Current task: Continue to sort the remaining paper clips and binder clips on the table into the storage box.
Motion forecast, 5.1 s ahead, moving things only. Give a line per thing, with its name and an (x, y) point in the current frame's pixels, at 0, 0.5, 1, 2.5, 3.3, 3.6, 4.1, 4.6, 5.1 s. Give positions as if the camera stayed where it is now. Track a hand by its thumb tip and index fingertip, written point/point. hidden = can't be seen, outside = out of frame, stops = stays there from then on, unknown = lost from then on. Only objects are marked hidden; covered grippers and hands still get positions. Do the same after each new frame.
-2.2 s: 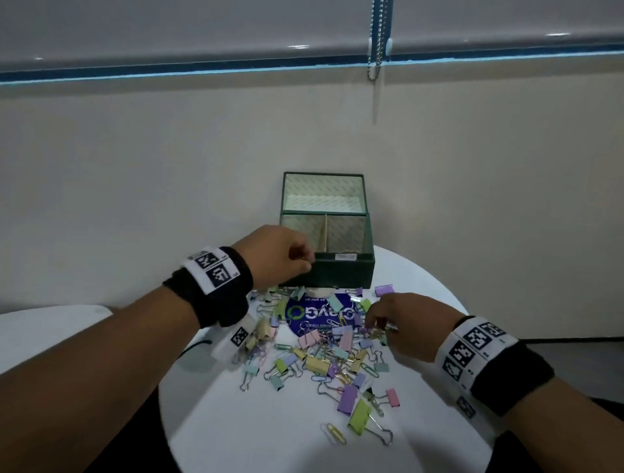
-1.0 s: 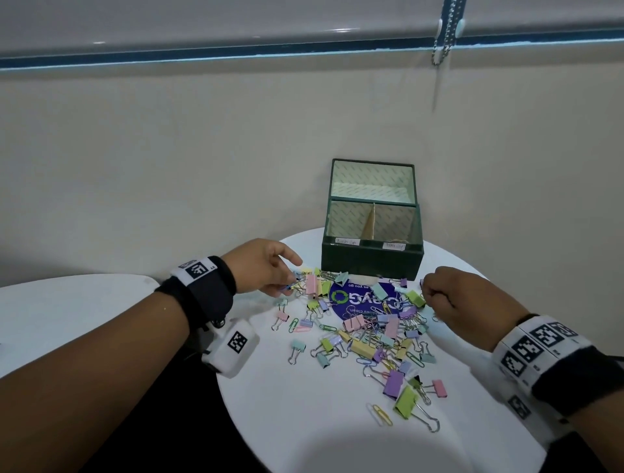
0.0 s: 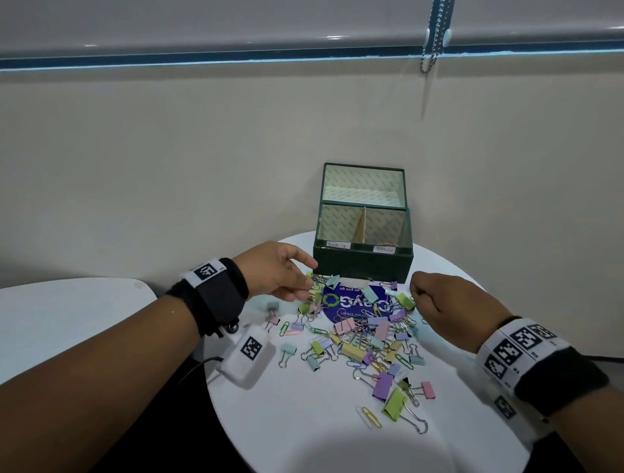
pink binder clip: (313, 299) (322, 307) stops
left hand: (312, 285)/(314, 269) (277, 266)/(284, 264) (290, 326)/(290, 323) (277, 316)/(274, 318) (340, 248)/(329, 254) (376, 226)/(368, 232) (381, 283)/(387, 283) (369, 310)/(364, 310) (335, 266)/(356, 260)
right hand: (416, 288)/(422, 305) (414, 291)/(430, 313) (305, 303)/(317, 318) (382, 216)/(362, 214) (394, 300)/(388, 304) (396, 291)/(399, 300) (403, 301)/(401, 296) (408, 304)/(407, 298) (397, 290)/(385, 292)

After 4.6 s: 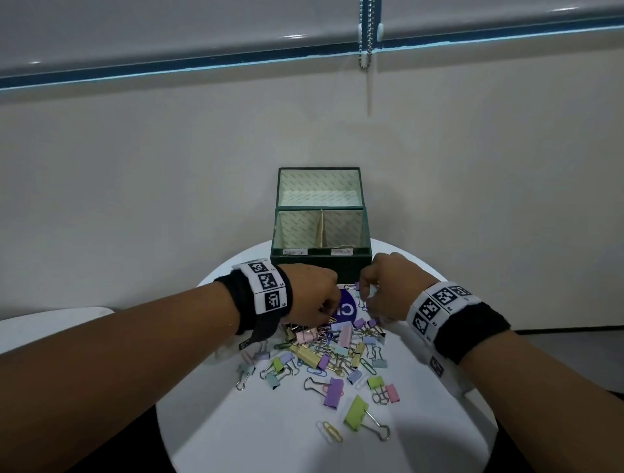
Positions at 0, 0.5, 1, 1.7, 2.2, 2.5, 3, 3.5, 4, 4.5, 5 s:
pink binder clip: (285, 318) (285, 318) (285, 318) (285, 318) (285, 318) (285, 318) (285, 318) (285, 318) (283, 323) (268, 323) (268, 323)
white paper clip: hidden hidden hidden (368, 309) (368, 303) (369, 291) (350, 265) (336, 238) hidden hidden hidden
left hand: (330, 316)/(326, 316) (291, 274)/(312, 266) (327, 320)/(331, 312) (321, 308)/(317, 307) (322, 306)/(316, 310) (339, 224)/(337, 225) (257, 268)/(263, 266) (282, 317)/(275, 292) (276, 322)/(263, 286) (258, 312)/(266, 296) (257, 303)/(254, 301)
right hand: (371, 304)/(368, 298) (358, 291)/(346, 295) (365, 285)/(361, 295) (359, 321)/(354, 322) (362, 312)/(364, 314) (356, 290)/(358, 294) (356, 264)/(359, 272) (336, 233)/(332, 238) (310, 303)/(294, 300) (303, 304)/(290, 296) (301, 309)/(297, 305)

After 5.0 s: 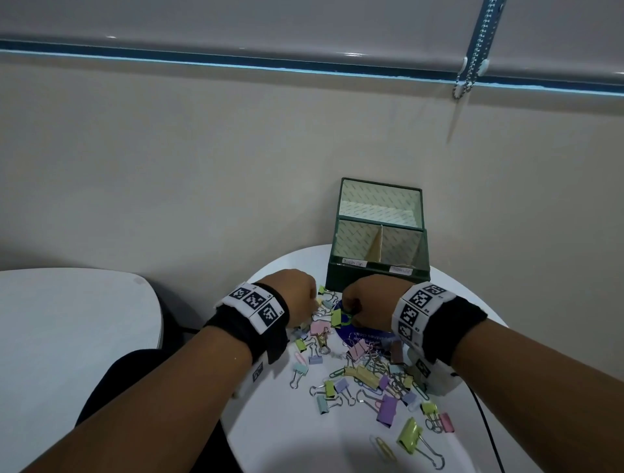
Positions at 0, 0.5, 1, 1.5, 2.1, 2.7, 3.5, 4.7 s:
small bunch of paper clips: hidden hidden (377, 309) hidden hidden hidden hidden (458, 326)
left hand: (311, 305)/(307, 301) (336, 337)/(332, 315) (332, 304)/(335, 314) (354, 358)/(352, 350) (374, 356)/(375, 342) (357, 341)/(363, 335) (368, 359)/(372, 350) (382, 274)/(377, 278)
right hand: (355, 320)/(350, 315) (363, 296)/(364, 300) (358, 327)/(371, 321) (372, 354)/(363, 346) (398, 352)/(390, 345) (394, 351)/(380, 348) (391, 363)/(391, 355) (450, 333)/(446, 339)

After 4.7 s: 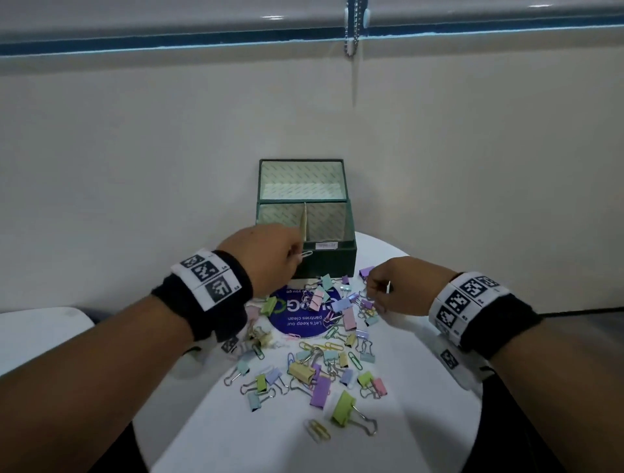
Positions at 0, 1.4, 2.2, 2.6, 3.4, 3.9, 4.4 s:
small bunch of paper clips: (388, 287) (383, 291) (385, 295) (383, 298) hidden hidden hidden
left hand: (302, 253)/(298, 257) (312, 297)/(329, 286) (316, 289)/(325, 285) (339, 328)/(345, 315) (317, 328)/(316, 330) (317, 216)/(323, 213) (231, 283)/(240, 281)
right hand: (382, 295)/(379, 302) (375, 303)/(377, 302) (363, 308)/(371, 307) (373, 300)/(381, 307) (350, 365)/(366, 347) (364, 323)/(364, 320) (332, 217)/(330, 220)

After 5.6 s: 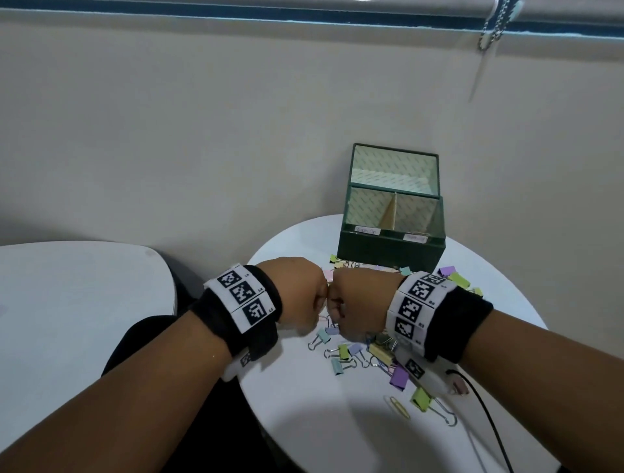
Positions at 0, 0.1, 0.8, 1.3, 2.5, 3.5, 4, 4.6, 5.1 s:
left hand: (306, 317)/(310, 314) (306, 319)/(310, 316) (349, 291)/(352, 305) (345, 308)/(347, 308) (359, 294)/(376, 307) (366, 254)/(378, 261) (428, 228)/(425, 217) (372, 324)/(376, 310) (368, 317)/(376, 311)
right hand: (352, 320)/(348, 326) (353, 325)/(358, 326) (394, 315)/(396, 317) (410, 285)/(410, 289) (382, 297)/(390, 300) (433, 301)/(429, 300) (432, 319)/(437, 330) (433, 325)/(433, 328) (397, 339)/(375, 316)

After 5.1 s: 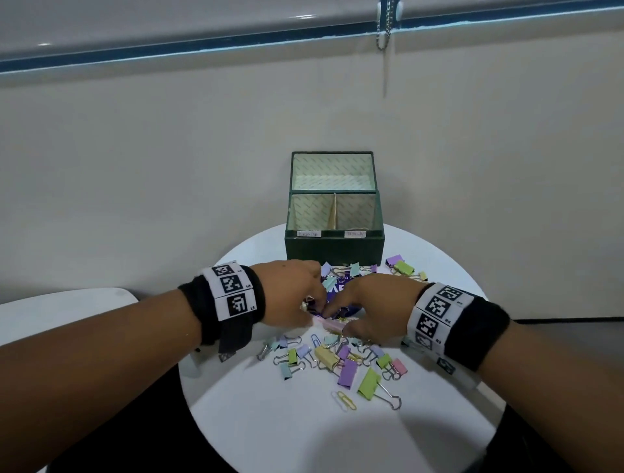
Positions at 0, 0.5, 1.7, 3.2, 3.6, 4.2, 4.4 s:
large yellow binder clip: (327, 357) (327, 357) (327, 357) (327, 357) (327, 370) hidden hidden
left hand: (313, 318)/(322, 310) (313, 314)/(305, 317) (305, 334)/(318, 327) (335, 245)/(348, 233) (331, 384)/(351, 352) (327, 342)/(335, 322) (326, 359)/(324, 338)
right hand: (341, 333)/(320, 315) (342, 305)/(344, 298) (341, 340)/(332, 331) (372, 223)/(358, 218) (370, 359)/(352, 337) (363, 329)/(346, 316) (355, 346)/(350, 351)

